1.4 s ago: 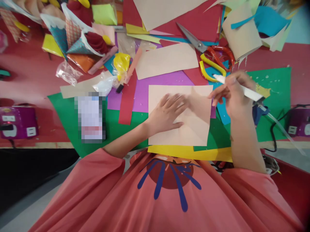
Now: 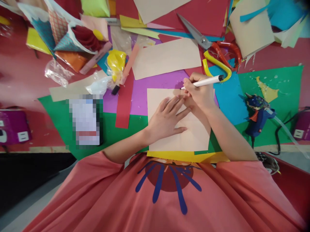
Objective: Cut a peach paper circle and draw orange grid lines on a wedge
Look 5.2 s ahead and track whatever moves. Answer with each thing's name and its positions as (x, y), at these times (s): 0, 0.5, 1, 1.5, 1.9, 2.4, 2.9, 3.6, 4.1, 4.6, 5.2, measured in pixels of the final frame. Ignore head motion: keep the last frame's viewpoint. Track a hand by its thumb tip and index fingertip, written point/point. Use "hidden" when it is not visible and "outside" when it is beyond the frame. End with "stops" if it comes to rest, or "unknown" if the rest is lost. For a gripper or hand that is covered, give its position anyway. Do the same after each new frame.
creased peach paper sheet: (179, 119) (179, 119) (167, 107) (166, 107) (166, 107) (168, 108) (171, 118) (164, 107) stops
white marker pen: (203, 82) (213, 79) (219, 97) (227, 102) (225, 103) (233, 121) (202, 120) (223, 96) (221, 95) (236, 96) (213, 107)
left hand: (187, 128)/(190, 108) (186, 128)/(191, 107) (174, 116)/(186, 101) (183, 119)/(193, 111) (182, 119)/(193, 111) (185, 120)/(192, 110) (175, 110)/(179, 101) (179, 115)/(192, 108) (179, 115)/(192, 108) (180, 114)/(191, 105) (181, 116)/(191, 112)
right hand: (182, 77)/(190, 89) (192, 73)/(196, 86) (201, 88)/(201, 92) (205, 95)/(207, 106) (204, 95)/(209, 107) (213, 106)/(202, 106) (196, 113)/(186, 106) (200, 89)/(205, 100) (199, 90)/(206, 101) (216, 83)/(208, 92) (196, 102)/(192, 95)

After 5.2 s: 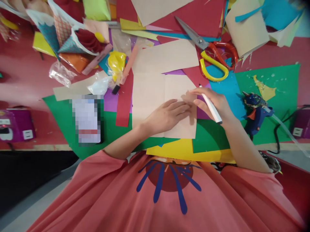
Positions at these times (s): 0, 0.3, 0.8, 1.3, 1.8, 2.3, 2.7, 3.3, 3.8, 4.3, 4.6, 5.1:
creased peach paper sheet: (164, 104) (162, 105) (162, 106) (162, 106) (168, 115) stops
white marker pen: (210, 105) (227, 100) (220, 102) (218, 103) (226, 95) (195, 78) (192, 78) (203, 82) (213, 92) (218, 108) (218, 114) (217, 121)
left hand: (179, 115)/(189, 110) (181, 116)/(191, 109) (180, 118)/(192, 109) (180, 118)/(192, 109) (181, 124)/(192, 117) (181, 124)/(187, 108) stops
right hand: (193, 101)/(190, 94) (208, 91)/(207, 95) (198, 96)/(206, 106) (198, 98)/(207, 106) (203, 88)/(204, 94) (172, 78)/(184, 82) (173, 80)/(182, 84) (180, 83)/(191, 88) (192, 91)/(201, 97) (199, 105)/(207, 111) (200, 111)/(208, 117) (200, 117)/(208, 124)

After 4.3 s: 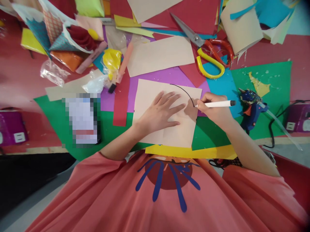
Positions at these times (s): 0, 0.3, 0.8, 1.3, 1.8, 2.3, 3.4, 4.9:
creased peach paper sheet: (166, 114) (166, 114) (166, 114) (171, 112) (187, 115) (183, 120) (184, 115) (184, 116)
white marker pen: (215, 104) (215, 111) (215, 118) (209, 127) (201, 108) (214, 98) (195, 110) (172, 112)
left hand: (179, 123)/(186, 105) (180, 122)/(186, 106) (180, 122)/(185, 106) (176, 109)/(177, 95) (182, 121)/(181, 119) (177, 130)/(187, 121) (162, 121)/(170, 118) (165, 131)/(171, 125)
right hand: (196, 102)/(205, 108) (198, 108)/(206, 114) (198, 114)/(206, 121) (195, 119)/(191, 115) (190, 104)/(185, 96) (196, 89)/(191, 85) (182, 107)/(181, 103) (162, 110)/(162, 112)

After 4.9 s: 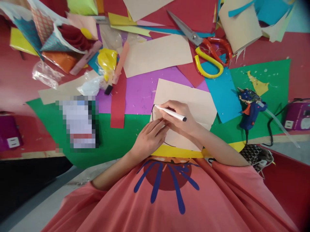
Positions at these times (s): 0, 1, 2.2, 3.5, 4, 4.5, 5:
creased peach paper sheet: (183, 117) (183, 117) (183, 117) (176, 118) (182, 112) (184, 109) (184, 109)
white marker pen: (170, 113) (189, 101) (202, 104) (216, 104) (218, 86) (186, 100) (173, 109)
left hand: (164, 133)/(170, 126) (164, 133)/(170, 126) (163, 133)/(172, 126) (166, 132)/(173, 121) (172, 130)/(179, 118) (179, 128)/(182, 115) (174, 131)/(175, 121)
right hand: (161, 111)/(161, 114) (180, 94)/(180, 96) (195, 96)/(194, 97) (202, 103)/(204, 95) (199, 89)/(204, 79) (176, 93)/(177, 95) (164, 109)/(161, 108)

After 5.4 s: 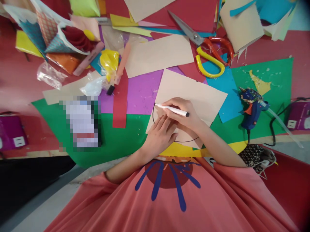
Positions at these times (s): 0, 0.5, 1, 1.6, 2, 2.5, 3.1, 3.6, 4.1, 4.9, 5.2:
creased peach paper sheet: (185, 109) (185, 109) (185, 109) (185, 109) (185, 109) (185, 109) (182, 111) (181, 115) (180, 114) (187, 109) (186, 108)
white marker pen: (172, 110) (173, 109) (176, 103) (190, 94) (199, 94) (206, 97) (200, 107) (193, 107) (219, 96) (192, 79) (199, 84)
left hand: (176, 131)/(177, 122) (176, 131)/(177, 121) (175, 131)/(178, 120) (175, 131)/(179, 119) (175, 131)/(179, 119) (175, 131)/(179, 119) (176, 132)/(178, 121) (163, 121)/(171, 112) (168, 124)/(172, 111) (181, 132)/(187, 121) (184, 131)/(189, 117)
right hand: (164, 110)/(161, 109) (165, 109)/(161, 109) (169, 102)/(165, 100) (184, 89)/(182, 89) (193, 89)/(191, 88) (201, 90)/(199, 89) (190, 109)/(187, 98) (190, 109)/(179, 101) (206, 98)/(207, 88) (185, 86)/(178, 79) (189, 85)/(180, 79)

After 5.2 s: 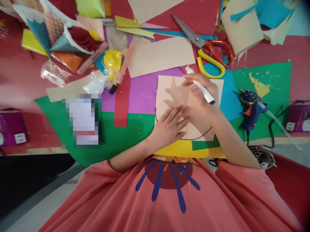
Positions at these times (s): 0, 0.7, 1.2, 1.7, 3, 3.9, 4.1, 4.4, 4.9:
white marker pen: (200, 85) (175, 112) (174, 111) (179, 102) (204, 92) (229, 103) (243, 103) (225, 103) (204, 105)
black marker cap: (113, 89) (113, 89) (113, 89) (113, 89) (113, 89) (113, 89) (117, 91) (132, 88) (172, 101)
left hand: (184, 131)/(189, 117) (180, 132)/(183, 125) (180, 132)/(183, 127) (181, 132)/(185, 124) (179, 133)/(187, 124) (124, 92)/(115, 83) (122, 91)/(117, 86) (136, 91)/(136, 87) (173, 103)/(168, 93)
right hand: (190, 85)/(181, 79) (168, 113)/(165, 113) (168, 113)/(163, 111) (172, 101)/(169, 99) (199, 86)/(197, 87) (231, 100)/(220, 92) (252, 97)/(238, 94) (230, 95)/(224, 100) (209, 94)/(198, 102)

